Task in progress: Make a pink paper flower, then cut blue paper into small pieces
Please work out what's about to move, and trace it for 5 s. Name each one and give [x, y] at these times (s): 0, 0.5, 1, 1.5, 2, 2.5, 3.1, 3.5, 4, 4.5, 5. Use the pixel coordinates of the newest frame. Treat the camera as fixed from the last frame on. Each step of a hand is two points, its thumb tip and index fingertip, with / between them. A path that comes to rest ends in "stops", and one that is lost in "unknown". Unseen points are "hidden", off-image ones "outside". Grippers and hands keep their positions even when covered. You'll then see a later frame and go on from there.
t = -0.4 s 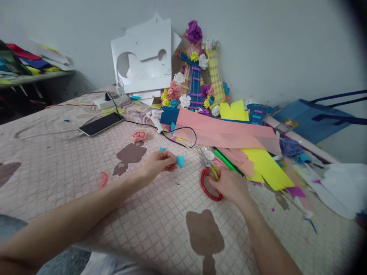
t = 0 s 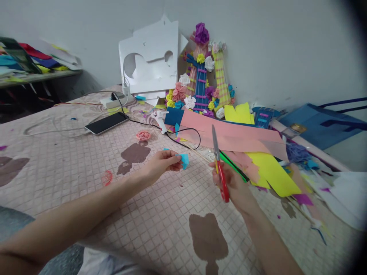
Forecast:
small blue paper piece: [184, 160] [177, 142] [179, 147] [178, 146] [178, 146] [178, 146] [174, 145] [183, 162] [191, 183] [190, 184] [191, 180]
scissors with red and yellow handles: [219, 164] [196, 178] [191, 178] [190, 177] [189, 177] [188, 176] [209, 166] stops
left hand: [184, 157]/[178, 161] [175, 142]/[173, 146] [179, 147]/[175, 151] [178, 147]/[174, 150] [177, 147]/[174, 150] [177, 146]/[174, 149] [174, 145]/[170, 148] [183, 158]/[177, 161] [192, 183]/[187, 184] [191, 184]/[187, 185] [192, 180]/[190, 178]
right hand: [213, 174]/[213, 167] [197, 188]/[188, 188] [189, 189]/[184, 189] [188, 187]/[184, 188] [186, 187]/[185, 189] [183, 186]/[186, 193] [204, 176]/[209, 177] [212, 174]/[218, 176] [193, 184]/[191, 184] [193, 186]/[192, 186] [192, 184]/[195, 186]

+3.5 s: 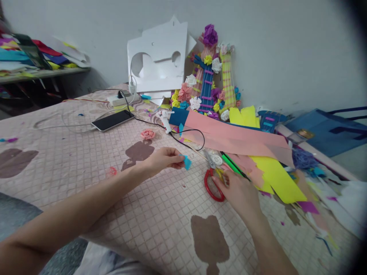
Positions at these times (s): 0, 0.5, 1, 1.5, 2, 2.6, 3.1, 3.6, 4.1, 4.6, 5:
small blue paper piece: [187, 162] [194, 184] [193, 184] [194, 181] [194, 181] [195, 179] [195, 179] [193, 185] [196, 178] stops
left hand: [187, 158]/[181, 161] [195, 184]/[190, 185] [194, 184]/[190, 185] [195, 180]/[193, 179] [188, 181]/[194, 181] [196, 183]/[193, 181] [198, 181]/[193, 179] [196, 189]/[196, 186] [197, 181]/[192, 179] stops
right hand: [215, 176]/[222, 178] [196, 185]/[194, 184] [196, 186]/[195, 187] [195, 185]/[198, 187] [199, 178]/[201, 184] [199, 178]/[199, 185] [197, 182]/[198, 185] stops

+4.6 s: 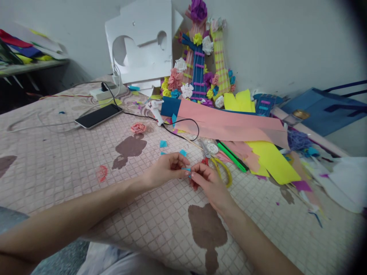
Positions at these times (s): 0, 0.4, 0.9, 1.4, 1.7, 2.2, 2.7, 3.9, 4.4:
left hand: [191, 174]/[188, 166] [192, 173]/[187, 168] [191, 176]/[188, 168] [190, 172]/[186, 171] [190, 171]/[186, 172] [189, 172]/[185, 172] [189, 173]/[185, 173] [193, 178]/[186, 180] [191, 169]/[184, 174]

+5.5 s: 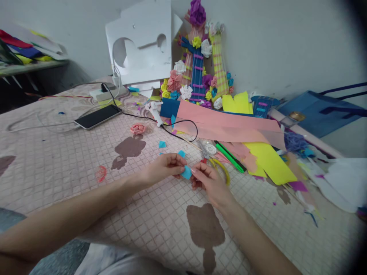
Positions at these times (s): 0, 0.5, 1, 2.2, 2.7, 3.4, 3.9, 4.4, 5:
small blue paper piece: [186, 173] [179, 158] [164, 150] [159, 137] [163, 142] [174, 155] [179, 160] [184, 176] [186, 172]
scissors with red and yellow handles: [208, 159] [208, 159] [208, 159] [208, 159] [208, 159] [206, 159] [225, 148] [201, 156] [202, 156]
thin blue paper scrap: [162, 154] [162, 154] [162, 154] [163, 152] [205, 133] hidden hidden hidden hidden
left hand: [187, 170]/[186, 167] [182, 154]/[175, 158] [165, 149]/[160, 151] [159, 133]/[156, 137] [163, 139]/[160, 142] [174, 152]/[171, 155] [181, 157]/[176, 161] [187, 170]/[181, 174] [189, 176]/[183, 176]
right hand: [192, 168]/[193, 174] [200, 164]/[200, 172] [207, 171]/[212, 168] [168, 153]/[169, 152] [208, 135]/[206, 136] [209, 169]/[214, 162] [220, 167]/[224, 159] [187, 175]/[192, 170] [189, 174]/[193, 170]

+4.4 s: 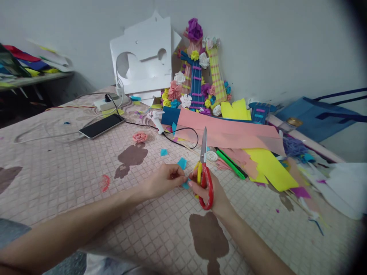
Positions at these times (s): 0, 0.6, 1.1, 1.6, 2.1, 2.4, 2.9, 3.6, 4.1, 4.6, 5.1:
small blue paper piece: [186, 184] [188, 180] [188, 183] [190, 181] [190, 179] [191, 180] [192, 168] [188, 160] [180, 151] [193, 171] [193, 173]
scissors with red and yellow handles: [202, 164] [204, 164] [204, 165] [205, 165] [209, 165] [206, 169] [215, 158] [215, 165] [199, 179] [215, 165] [215, 167]
left hand: [189, 179]/[183, 182] [191, 184]/[186, 184] [188, 183]/[183, 185] [194, 186]/[189, 184] [192, 180]/[184, 181] [197, 184]/[189, 184] [198, 168]/[188, 169] [193, 161]/[185, 163] [182, 150]/[177, 153] [196, 171]/[188, 173] [198, 175]/[190, 175]
right hand: [189, 183]/[194, 178] [191, 182]/[195, 177] [194, 179]/[198, 178] [192, 180]/[198, 176] [196, 178]/[201, 178] [192, 182]/[199, 180] [200, 172]/[206, 171] [206, 169]/[205, 173] [191, 190]/[195, 187] [198, 175]/[204, 170] [198, 175]/[204, 171]

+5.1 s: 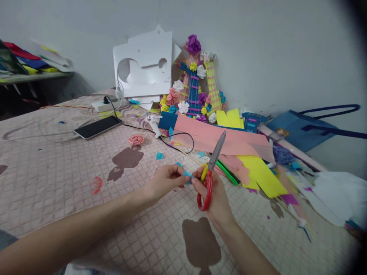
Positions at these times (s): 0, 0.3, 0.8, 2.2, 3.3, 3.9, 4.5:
small blue paper piece: [188, 177] [183, 167] [174, 156] stops
scissors with red and yellow handles: [209, 171] [207, 172] [192, 180] [191, 183] [194, 183] stops
left hand: [192, 179]/[184, 179] [187, 168]/[179, 170] [177, 154]/[172, 158] [176, 154]/[172, 158] [177, 154]/[173, 158] stops
right hand: [192, 179]/[198, 175] [196, 178]/[196, 176] [183, 189]/[188, 191] [181, 189]/[188, 194] [185, 191]/[194, 196] [186, 192]/[193, 197] [185, 192]/[191, 197]

